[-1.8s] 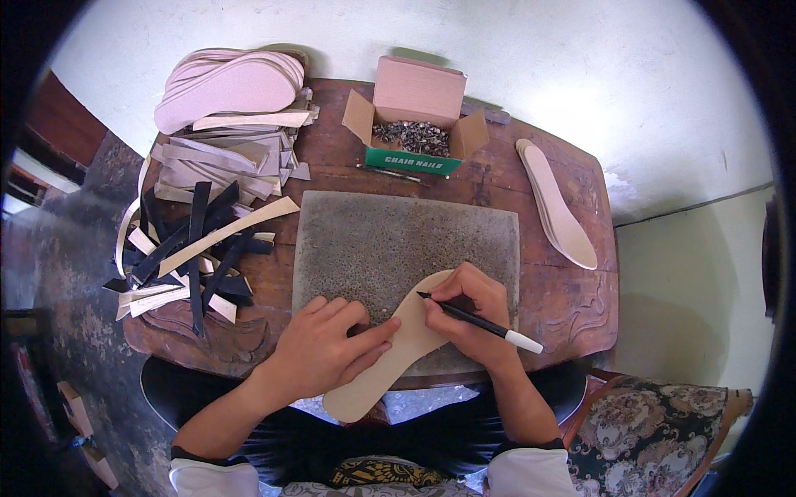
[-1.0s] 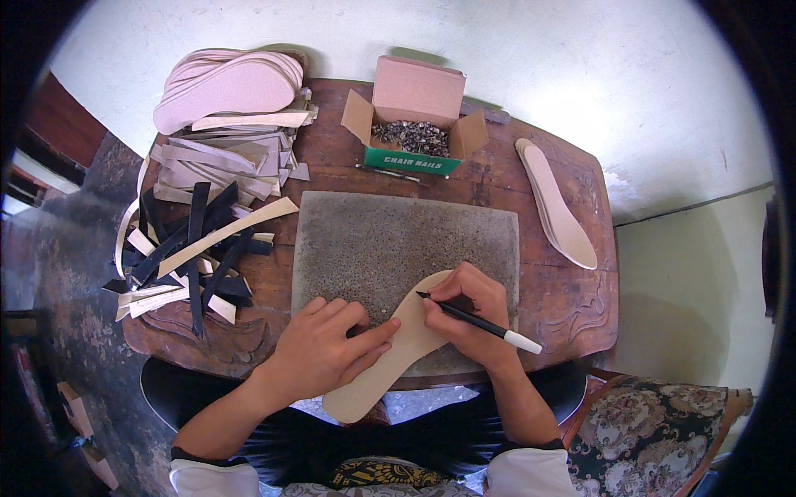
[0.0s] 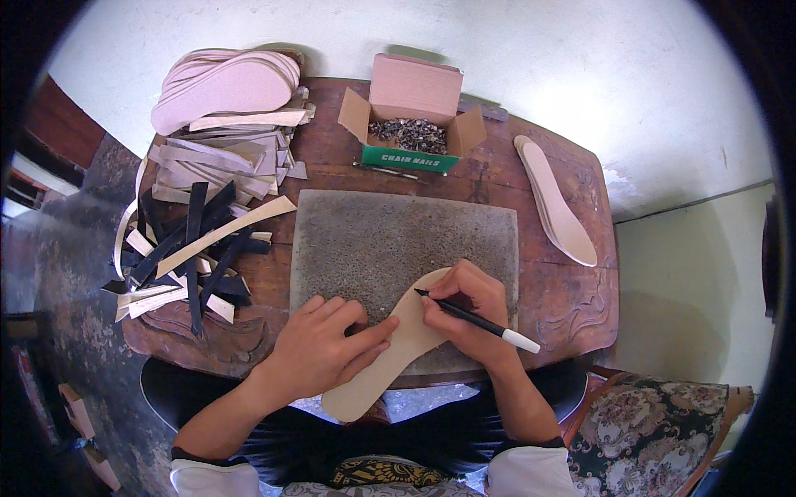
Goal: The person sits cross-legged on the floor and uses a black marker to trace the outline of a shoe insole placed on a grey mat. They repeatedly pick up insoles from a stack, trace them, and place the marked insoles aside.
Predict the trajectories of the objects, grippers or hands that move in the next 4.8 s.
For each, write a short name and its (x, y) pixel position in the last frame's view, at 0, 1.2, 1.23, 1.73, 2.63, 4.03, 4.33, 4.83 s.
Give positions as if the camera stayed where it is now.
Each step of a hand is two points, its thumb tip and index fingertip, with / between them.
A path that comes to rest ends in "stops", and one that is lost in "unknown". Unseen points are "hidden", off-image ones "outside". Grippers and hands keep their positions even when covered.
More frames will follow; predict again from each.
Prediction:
black marker with white cap: (476, 319) (491, 311) (490, 312) (487, 312) (486, 311) (491, 310) stops
right hand: (424, 303)/(439, 294) (440, 290)/(456, 284) (440, 290)/(455, 285) (439, 291)/(454, 289) (438, 291)/(453, 287) (443, 288)/(457, 282) stops

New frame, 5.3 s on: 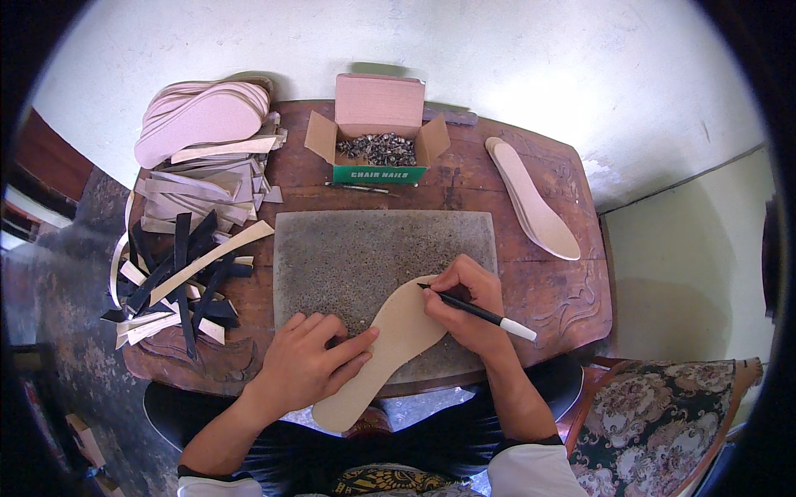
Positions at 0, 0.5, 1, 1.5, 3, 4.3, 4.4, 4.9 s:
beige shoe insole: (387, 350) (386, 350) (387, 351) (386, 351) (359, 293) stops
black marker with white cap: (478, 311) (477, 311) (477, 311) (477, 311) (466, 343) (464, 354) stops
left hand: (361, 360)/(377, 334) (361, 361)/(374, 337) (362, 361)/(376, 335) (361, 361)/(376, 336) (333, 329)/(356, 307) (336, 339)/(361, 313) stops
right hand: (427, 293)/(441, 287) (429, 293)/(442, 291) (428, 293)/(442, 291) (428, 292)/(443, 290) (419, 326)/(427, 316) (415, 346)/(427, 336) stops

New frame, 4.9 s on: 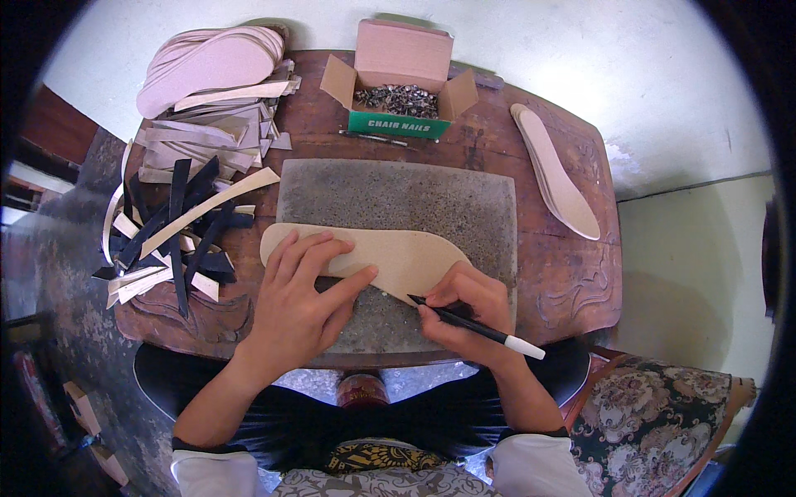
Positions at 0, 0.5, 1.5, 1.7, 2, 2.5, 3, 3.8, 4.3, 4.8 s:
black marker with white cap: (476, 326) (475, 326) (474, 325) (474, 324) (474, 325) (482, 320) (484, 322) (484, 322) (483, 322) (516, 305)
right hand: (422, 313)/(437, 303) (424, 313)/(438, 304) (422, 312)/(437, 302) (422, 313)/(437, 303) (422, 314)/(437, 304) (426, 311)/(442, 303) (432, 316)/(446, 308) (429, 316)/(447, 308) (430, 315)/(445, 308) (456, 297)/(470, 290)

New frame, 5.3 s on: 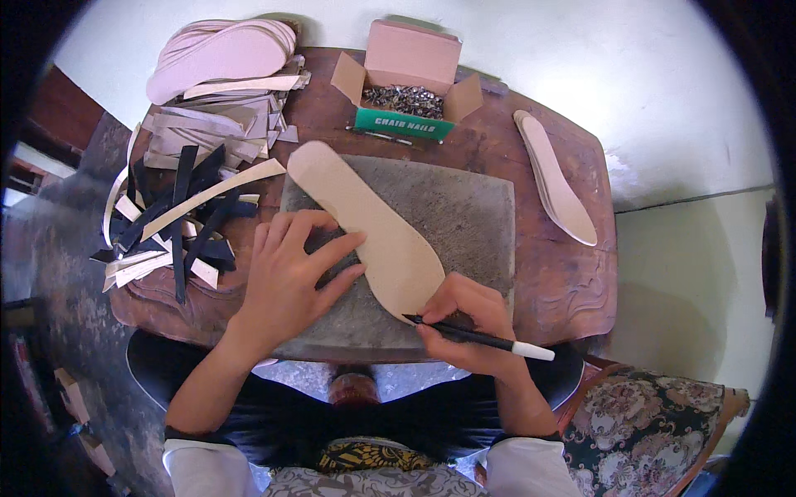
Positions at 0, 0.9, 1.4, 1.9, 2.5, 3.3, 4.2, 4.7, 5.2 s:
black marker with white cap: (479, 337) (465, 343) (466, 342) (462, 341) (461, 341) (460, 341) (495, 320) (474, 335) (472, 336)
right hand: (422, 329)/(435, 319) (411, 330)/(425, 323) (414, 328)/(426, 321) (410, 327)/(422, 319) (409, 326)/(423, 318) (408, 327)/(421, 318) (434, 329)/(451, 318) (418, 329)/(433, 320) (416, 328)/(432, 319)

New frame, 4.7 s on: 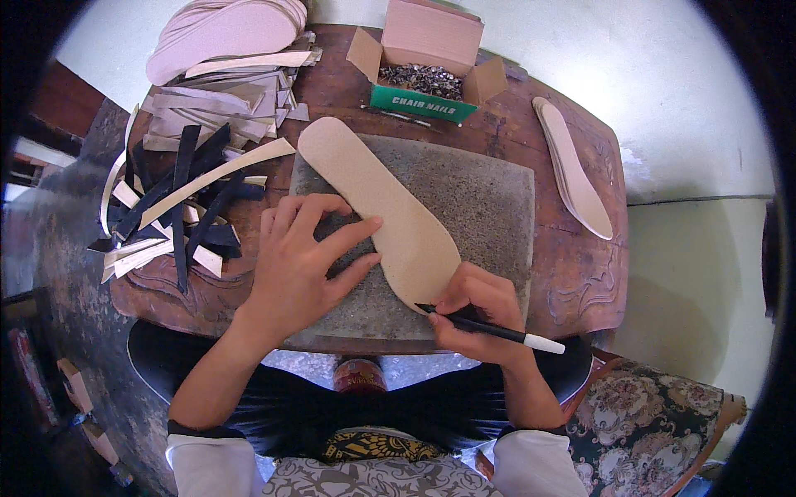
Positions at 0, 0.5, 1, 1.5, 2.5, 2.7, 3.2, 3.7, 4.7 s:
beige shoe insole: (386, 210) (386, 210) (386, 210) (385, 211) (420, 213) (437, 234) (540, 232) (595, 156) (595, 162)
black marker with white cap: (490, 328) (488, 329) (485, 329) (485, 330) (487, 272) (499, 291) (569, 304) (611, 218) (591, 232)
left hand: (366, 262)/(373, 225) (366, 263)/(373, 224) (365, 263)/(372, 224) (365, 262)/(372, 225) (334, 170)/(328, 126) (336, 178)/(334, 138) (466, 176)/(468, 122) (562, 109)/(555, 82) (533, 125)/(542, 120)
right hand: (432, 320)/(449, 311) (430, 318)/(447, 310) (430, 319)/(444, 312) (429, 319)/(444, 311) (458, 303)/(494, 221) (476, 315)/(510, 238) (547, 314)/(588, 253) (595, 221)/(623, 192) (580, 232)/(603, 203)

